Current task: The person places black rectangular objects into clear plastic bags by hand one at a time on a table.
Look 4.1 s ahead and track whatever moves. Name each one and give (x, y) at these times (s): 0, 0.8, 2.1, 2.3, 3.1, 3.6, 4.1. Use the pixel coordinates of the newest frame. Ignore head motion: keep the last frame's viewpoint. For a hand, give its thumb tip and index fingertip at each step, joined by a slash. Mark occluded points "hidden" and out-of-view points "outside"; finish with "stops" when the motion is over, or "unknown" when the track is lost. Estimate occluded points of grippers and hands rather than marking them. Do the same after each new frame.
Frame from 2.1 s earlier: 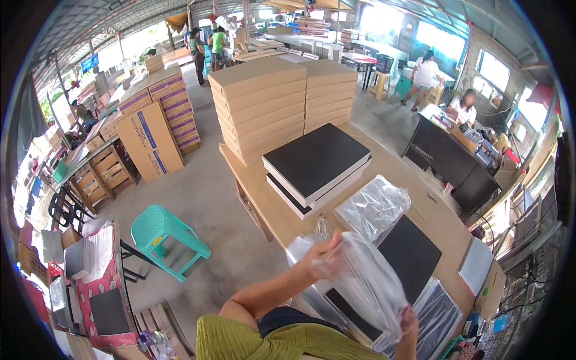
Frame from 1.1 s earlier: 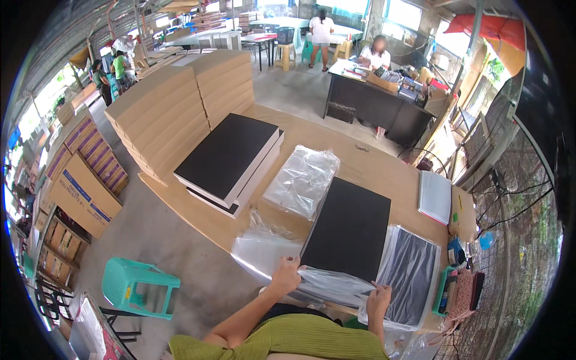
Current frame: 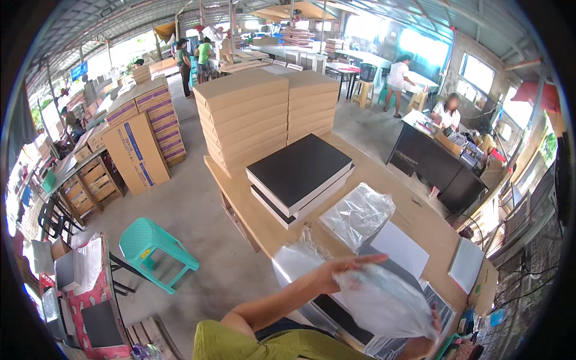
clear plastic bag: (385, 301) (427, 251) (380, 289) (420, 302) (419, 317) stops
black and white rectangular board: (385, 290) (418, 260) (381, 290) (421, 301) (420, 317) stops
clear plastic bag: hidden hidden hidden hidden (313, 267) (307, 268) (297, 271)
left hand: (361, 277)/(381, 257) (379, 262)/(381, 233) (302, 324)/(318, 315) (347, 341)/(371, 326) (339, 303)/(345, 300) (281, 258)/(280, 255) (302, 264)/(298, 254)
right hand: (425, 319)/(432, 313) (443, 293)/(462, 283) outside/(364, 350) outside/(407, 357) (418, 354)/(420, 349) (342, 283)/(340, 279) (312, 264)/(312, 261)

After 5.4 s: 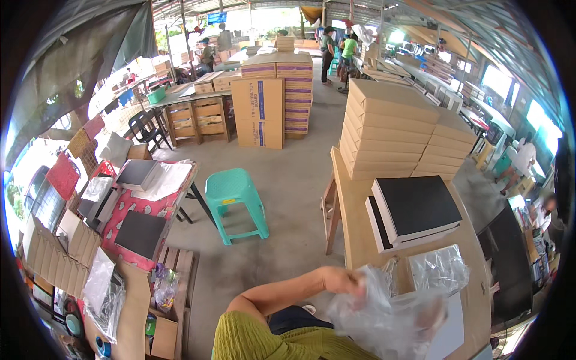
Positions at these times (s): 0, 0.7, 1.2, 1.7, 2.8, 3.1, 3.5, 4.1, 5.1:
clear plastic bag: (387, 315) (387, 319) (393, 321) (392, 356) outside outside outside (474, 343) (403, 339)
black and white rectangular board: (447, 328) (447, 328) (447, 328) (447, 328) (447, 328) (438, 341) (449, 346) (468, 343) (406, 343)
left hand: (366, 295)/(367, 298) (361, 299)/(368, 306) (370, 260)/(363, 279) (371, 311)/(371, 320) (381, 331)/(393, 320) (381, 328)/(399, 316) (413, 327)/(430, 327) (467, 304)/(464, 300) (344, 323)/(359, 316)
right hand: (422, 322)/(422, 307) (428, 348)/(425, 333) outside/(413, 355) outside outside outside outside unknown

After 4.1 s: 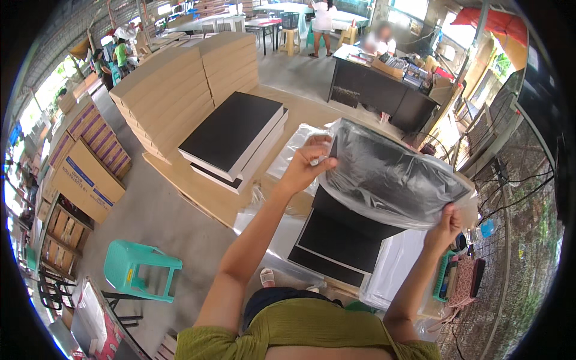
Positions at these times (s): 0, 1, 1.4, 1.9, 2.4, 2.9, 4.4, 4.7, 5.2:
clear plastic bag: (394, 178) (332, 225) (337, 230) (401, 230) (413, 252) stops
black and white rectangular board: (383, 189) (332, 230) (337, 234) (401, 232) (414, 252) stops
clear plastic bag: hidden hidden hidden hidden (269, 230) (271, 235) (270, 235) (269, 239) (311, 238)
left hand: (335, 166)/(329, 165) (270, 271)/(272, 254) (270, 287)/(279, 268) (342, 293)/(356, 262) (361, 307)/(379, 286) (250, 230)/(248, 225) (270, 219)/(267, 211) (281, 247)/(277, 257) (256, 249)/(268, 243)
right hand: (448, 208)/(441, 210) (376, 285)/(370, 271) (366, 303)/(361, 295) (416, 297)/(414, 287) (425, 310)/(423, 306) (398, 253)/(398, 249) (286, 212)/(283, 209) (283, 229)/(281, 229) (367, 214)/(351, 224)

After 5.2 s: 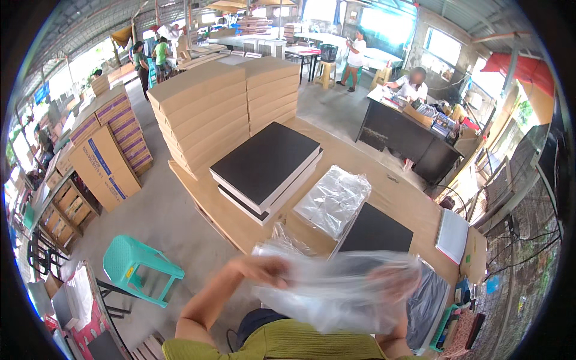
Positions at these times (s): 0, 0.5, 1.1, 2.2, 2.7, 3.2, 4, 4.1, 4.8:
clear plastic bag: (337, 288) (367, 304) (367, 293) (358, 307) (377, 315) (443, 246) (414, 247) (395, 261) (383, 280)
black and white rectangular board: (378, 234) (378, 234) (378, 234) (378, 234) (391, 274) (425, 257) (398, 273) (384, 281) (383, 283)
left hand: (279, 289)/(289, 284) (299, 292)/(316, 290) (297, 254)/(315, 259) (320, 283)/(319, 275) (333, 287)/(344, 261) (385, 213)/(380, 182) (338, 263)/(336, 254) (317, 274)/(318, 267) (285, 320)/(301, 306)
right hand: (392, 271)/(375, 278) (411, 280)/(385, 282) (405, 318)/(398, 308) (383, 318)/(386, 312) (403, 319)/(403, 314) (476, 260)/(467, 265) (415, 284)/(431, 266) (400, 300)/(409, 280) (366, 350)/(367, 338)

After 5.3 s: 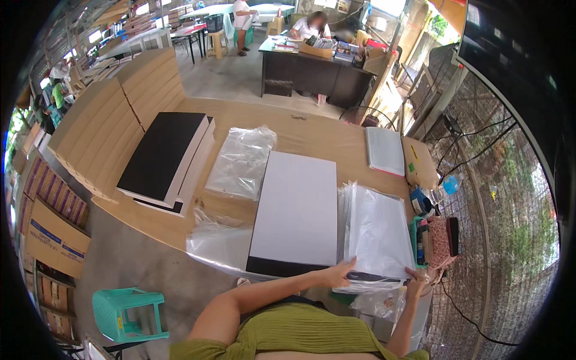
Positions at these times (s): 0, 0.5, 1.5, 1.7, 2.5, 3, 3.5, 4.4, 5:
clear plastic bag: (378, 234) (352, 241) stops
black and white rectangular board: (380, 236) (355, 240) stops
clear plastic bag: (219, 247) (219, 247) (223, 257) (222, 254) (242, 243) (292, 259) (281, 236) (299, 263) (321, 197)
black and white rectangular board: (296, 209) (296, 209) (296, 209) (296, 209) (296, 209) (296, 209) (296, 209) (297, 213) (317, 204)
left hand: (348, 283)/(355, 258) (245, 250)/(247, 244) (208, 243)/(202, 239) (210, 240)/(211, 239) (177, 244)/(189, 244) (210, 269)/(233, 253) (212, 234)/(224, 225) (253, 260)/(253, 241) (234, 184)/(241, 165)
right hand: (411, 282)/(407, 271) (399, 269)/(398, 263) (216, 238)/(215, 234) (223, 229)/(221, 227) (274, 247)/(266, 264) (340, 219)/(324, 211) (358, 238)/(348, 233) (346, 260)/(346, 256) (406, 196)/(397, 194)

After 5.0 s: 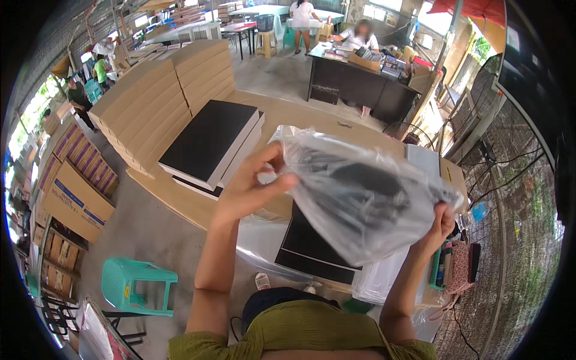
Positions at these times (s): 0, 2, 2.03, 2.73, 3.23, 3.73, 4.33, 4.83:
clear plastic bag: (367, 193) (408, 244) (407, 244) (349, 250) stops
black and white rectangular board: (360, 202) (408, 245) (408, 245) (351, 251) stops
clear plastic bag: hidden (252, 238) (252, 238) (252, 240) (245, 241) stops
left hand: (290, 171)/(297, 156) (360, 296)/(377, 271) (360, 298)/(377, 274) (232, 240)/(229, 235) (223, 240)/(221, 239) (237, 246)/(230, 243) (259, 236)/(246, 222) (264, 237)/(256, 232)
right hand: (439, 207)/(431, 205) (428, 298)/(425, 289) (427, 300)/(424, 291) (377, 245)/(375, 239) (263, 238)/(257, 233) (247, 243)/(248, 236) (263, 228)/(261, 227) (273, 224)/(272, 224)

